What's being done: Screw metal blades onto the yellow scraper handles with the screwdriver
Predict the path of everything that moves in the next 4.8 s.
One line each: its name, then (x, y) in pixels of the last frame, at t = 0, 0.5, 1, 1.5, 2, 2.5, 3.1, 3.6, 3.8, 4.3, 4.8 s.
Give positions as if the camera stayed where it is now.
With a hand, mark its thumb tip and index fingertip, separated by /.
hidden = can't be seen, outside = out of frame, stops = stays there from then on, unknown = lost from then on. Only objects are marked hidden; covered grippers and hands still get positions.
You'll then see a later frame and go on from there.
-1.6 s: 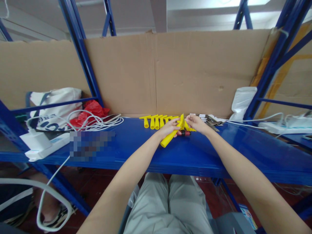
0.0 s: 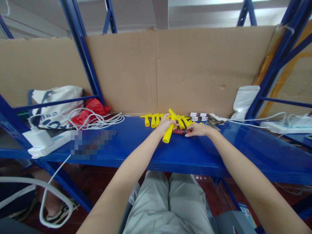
red and black screwdriver: (181, 132) (186, 120) (200, 112) (200, 111) (199, 110) (197, 109) (191, 107) (193, 109) (192, 107) stops
left hand: (176, 122)/(172, 113) (175, 123)/(171, 114) (177, 125)/(173, 117) (178, 126)/(176, 118) (177, 126)/(175, 117) (175, 123)/(172, 115) (170, 120)/(167, 112) (172, 120)/(168, 110) stops
right hand: (185, 135)/(189, 136) (192, 110)/(195, 115) (214, 100)/(207, 106) (217, 99)/(214, 106) (215, 99)/(213, 105) (211, 101)/(210, 104) (204, 101)/(203, 107) (207, 101)/(205, 106) (207, 99)/(205, 105) (209, 99)/(208, 107) (208, 99)/(207, 106)

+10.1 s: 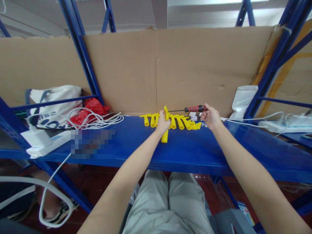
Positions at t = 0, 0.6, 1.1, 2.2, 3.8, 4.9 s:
red and black screwdriver: (192, 109) (188, 120) (184, 129) stops
black and white card sleeve: hidden hidden hidden hidden (212, 120) (186, 124)
left hand: (169, 120)/(166, 109) (169, 120)/(166, 109) (169, 122)/(169, 112) (171, 124)/(173, 119) (171, 126)/(173, 119) (173, 120)/(176, 121)
right hand: (204, 101)/(207, 109) (195, 111)/(198, 115) (190, 130)/(194, 127) (194, 130)/(197, 130) (210, 123)/(212, 118) (190, 115)/(191, 113)

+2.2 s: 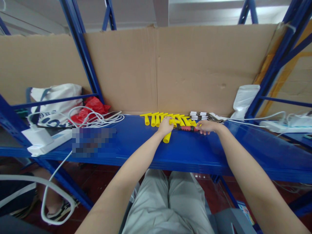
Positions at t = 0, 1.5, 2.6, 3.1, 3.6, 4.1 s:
black and white card sleeve: hidden (213, 120) (186, 124) (186, 123) (184, 119) (182, 118)
left hand: (171, 124)/(173, 118) (172, 125)/(174, 118) (174, 119)/(176, 120) (179, 124)/(181, 126) (180, 124)/(180, 125) (173, 121)/(176, 118)
right hand: (195, 129)/(198, 130) (211, 122)/(213, 117) (190, 114)/(192, 113) (189, 115)/(189, 113) (191, 114)/(190, 111) (186, 115)/(186, 119)

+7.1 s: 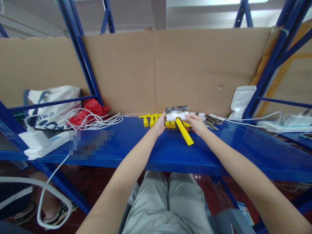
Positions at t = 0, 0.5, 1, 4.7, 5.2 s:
yellow scraper handle: (180, 127) (182, 127) (182, 129) (279, 141) (283, 142)
black and white card sleeve: (177, 114) (176, 115) (173, 116) (251, 128) (253, 129)
left hand: (167, 112)/(171, 113) (171, 117)/(167, 112) (168, 118)/(165, 113) (169, 121)/(168, 115) (169, 121)/(168, 116)
right hand: (183, 114)/(183, 117) (183, 115)/(183, 116) (176, 124)/(177, 117) (255, 132)/(255, 131) (262, 133)/(259, 131)

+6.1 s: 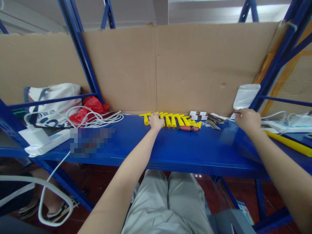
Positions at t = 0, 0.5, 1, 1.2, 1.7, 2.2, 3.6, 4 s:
yellow scraper handle: (146, 119) (146, 119) (146, 119) (146, 119) (147, 117) (161, 105) (175, 121) (170, 121)
small yellow clamp plate: hidden hidden (195, 122) (196, 122) (196, 122) (197, 118) (181, 120) (175, 119)
left hand: (160, 119)/(161, 115) (154, 118)/(151, 117) (152, 121)/(150, 118) (151, 121)/(151, 120) (147, 119)/(147, 117) (153, 111)/(156, 107) (177, 123)/(177, 121) (172, 122)/(169, 121)
right hand: (238, 113)/(235, 113) (204, 113)/(199, 113) (197, 119)/(192, 120) (197, 119)/(192, 120) (197, 119)/(192, 120) (196, 114)/(194, 112) (184, 117)/(179, 118) (203, 115)/(200, 114)

